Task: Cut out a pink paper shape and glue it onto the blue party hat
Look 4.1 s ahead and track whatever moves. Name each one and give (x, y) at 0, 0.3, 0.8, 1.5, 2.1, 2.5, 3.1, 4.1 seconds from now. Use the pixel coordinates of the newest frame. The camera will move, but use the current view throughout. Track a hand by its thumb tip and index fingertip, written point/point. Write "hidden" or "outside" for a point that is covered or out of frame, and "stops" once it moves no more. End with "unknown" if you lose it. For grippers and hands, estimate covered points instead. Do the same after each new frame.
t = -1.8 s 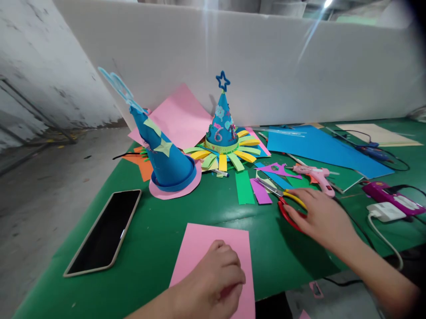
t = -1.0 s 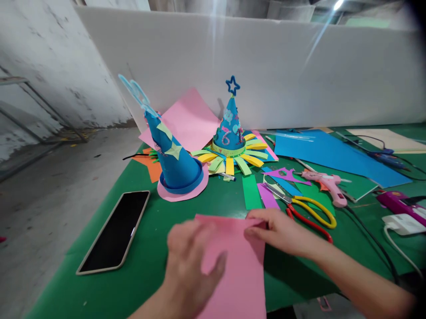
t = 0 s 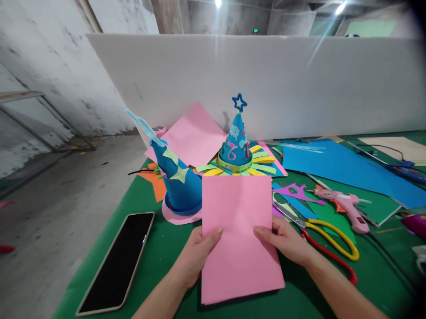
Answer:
folded pink paper sheet: (240, 237) (237, 237) (237, 239) (237, 241) (253, 272) (254, 279) (252, 266) (247, 246)
left hand: (223, 230)/(231, 225) (225, 229)/(231, 225) (223, 232)/(229, 224) (228, 234)/(232, 229) (222, 244)/(226, 235) (224, 246)/(224, 245) (224, 239)/(228, 228) (224, 269)/(247, 243)
right hand: (258, 230)/(248, 226) (258, 228)/(252, 229) (258, 231)/(255, 235) (260, 232)/(255, 234) (272, 235)/(263, 233) (270, 227)/(265, 234) (267, 222)/(261, 223) (301, 247)/(286, 253)

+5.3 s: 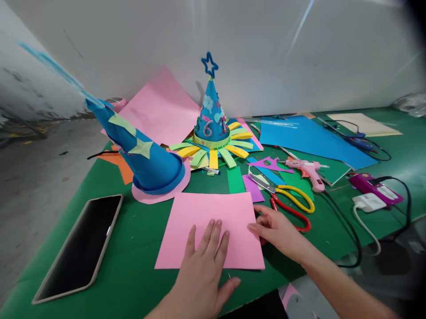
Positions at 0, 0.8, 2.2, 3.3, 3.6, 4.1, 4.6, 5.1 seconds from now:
folded pink paper sheet: (212, 229) (212, 229) (237, 227) (226, 238) (224, 239) (208, 204) (214, 215) (204, 209)
right hand: (250, 225)/(245, 211) (249, 226)/(246, 209) (269, 223)/(273, 185) (245, 211)/(238, 209) (244, 187)/(233, 184) (226, 197)/(219, 198) (229, 213)/(221, 213) (231, 201)/(227, 194)

